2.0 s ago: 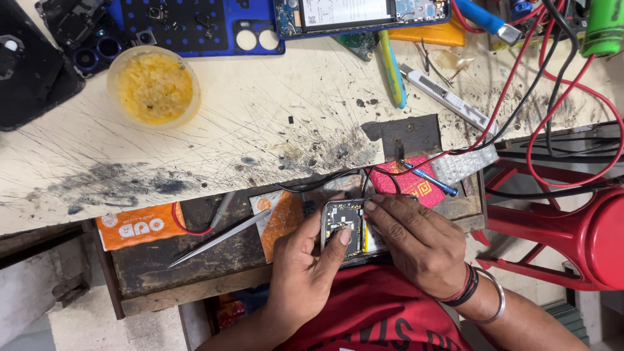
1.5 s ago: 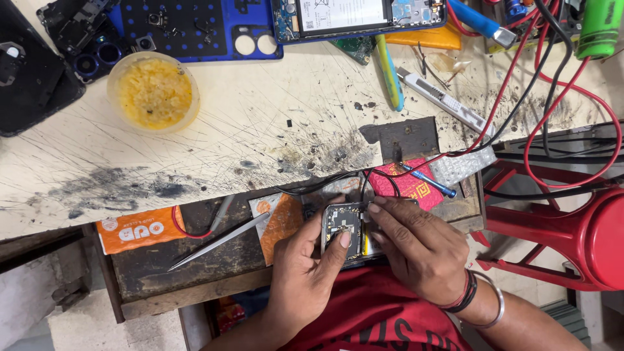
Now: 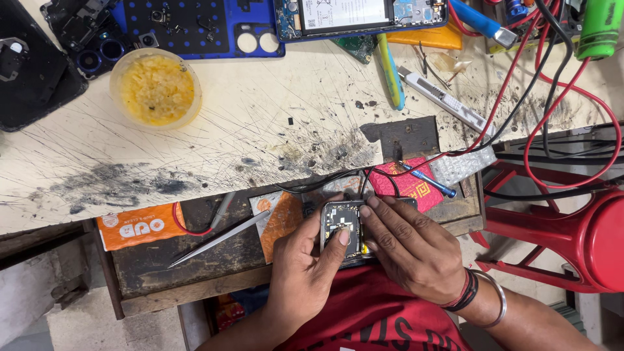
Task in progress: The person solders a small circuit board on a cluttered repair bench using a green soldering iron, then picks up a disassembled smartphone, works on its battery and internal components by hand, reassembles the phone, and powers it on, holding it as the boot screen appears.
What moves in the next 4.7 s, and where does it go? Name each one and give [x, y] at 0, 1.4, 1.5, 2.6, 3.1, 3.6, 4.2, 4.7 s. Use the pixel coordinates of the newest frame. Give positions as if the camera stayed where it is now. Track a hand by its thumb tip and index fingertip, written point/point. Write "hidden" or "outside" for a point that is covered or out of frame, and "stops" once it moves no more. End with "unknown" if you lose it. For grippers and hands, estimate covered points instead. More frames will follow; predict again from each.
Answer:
black OnePlus smartphone with open back: [367, 231] [374, 234] [372, 235] [396, 256] [406, 212] [410, 199] [410, 205] [410, 209]
left hand: [346, 231]/[344, 201] [350, 238]/[347, 204] [348, 240]/[346, 204] [426, 272]/[403, 247] [421, 193]/[410, 145] [414, 175]/[397, 127] [421, 178]/[402, 132] [423, 181]/[404, 138]
right hand: [373, 237]/[366, 207] [369, 272]/[366, 219] [367, 273]/[363, 219] [442, 270]/[367, 238] [459, 194]/[360, 208] [467, 178]/[365, 205] [456, 178]/[363, 210] [449, 182]/[362, 213]

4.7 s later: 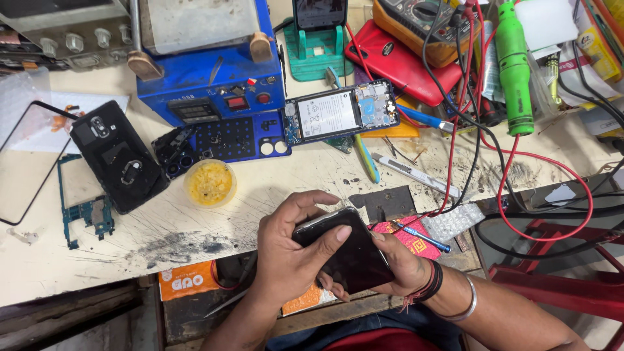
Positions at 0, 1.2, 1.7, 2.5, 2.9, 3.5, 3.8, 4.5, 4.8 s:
black OnePlus smartphone with open back: [348, 251] [349, 253] [350, 254] [350, 254] [353, 247] [361, 249] [358, 250] [348, 244] [352, 238]
left hand: [344, 228]/[334, 200] [347, 231]/[338, 204] [348, 231]/[340, 204] [350, 230]/[336, 191] [339, 227]/[333, 183] [344, 235]/[345, 202] [339, 234]/[336, 192] [331, 232]/[321, 189] [327, 237]/[341, 234]
right hand: [378, 230]/[323, 258] [379, 230]/[326, 263] [378, 231]/[326, 262] [389, 225]/[323, 257] [394, 218]/[322, 238] [412, 227]/[332, 249] [413, 233]/[325, 256] [369, 260]/[335, 250] [375, 253]/[341, 239]

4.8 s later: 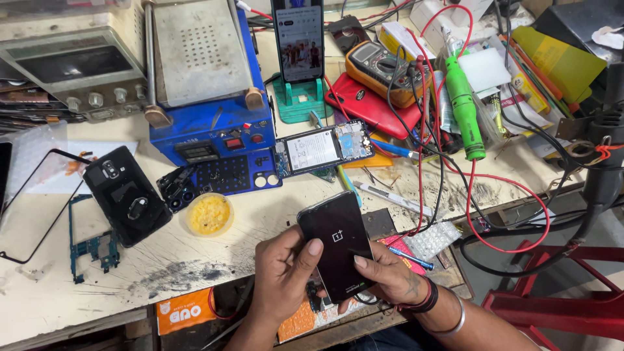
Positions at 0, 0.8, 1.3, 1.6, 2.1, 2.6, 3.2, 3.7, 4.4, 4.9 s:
black OnePlus smartphone with open back: [338, 246] [320, 234] [319, 193] [325, 190] [326, 192] [327, 194] [330, 197] stops
left hand: [316, 242]/[329, 242] [279, 247]/[318, 228] [287, 225]/[315, 200] [301, 219]/[321, 199] [306, 223]/[328, 207] [308, 225]/[328, 211] [309, 229]/[329, 212] [310, 231]/[327, 209] [307, 233]/[317, 202] [310, 232]/[317, 198]
right hand: [359, 258]/[330, 250] [360, 245]/[313, 242] [360, 195]/[311, 202] [368, 190]/[318, 199] [368, 198]/[322, 199] [342, 224]/[321, 206] [344, 230]/[323, 210] stops

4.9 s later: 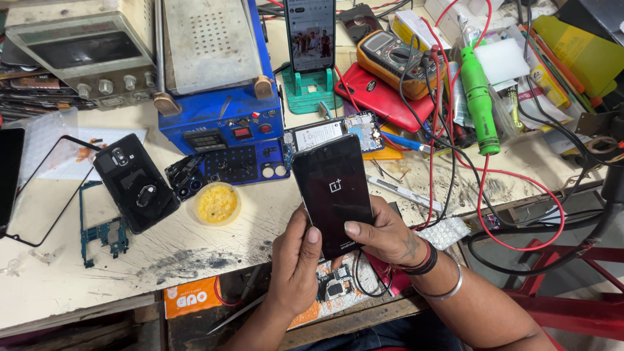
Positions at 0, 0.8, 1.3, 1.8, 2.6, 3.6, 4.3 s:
black OnePlus smartphone with open back: [335, 196] [337, 196] [336, 196] [316, 204] [300, 196] [306, 192] [337, 145]
left hand: [316, 226]/[324, 192] [318, 225]/[330, 193] [318, 226]/[328, 195] [298, 227]/[319, 215] [273, 215]/[296, 210] [276, 210]/[302, 192] [312, 161]/[333, 151]
right hand: [350, 225]/[329, 207] [355, 224]/[332, 205] [361, 219]/[333, 203] [348, 213]/[329, 187] [320, 67]/[344, 49] [330, 214]/[306, 183] [373, 152]/[341, 132]

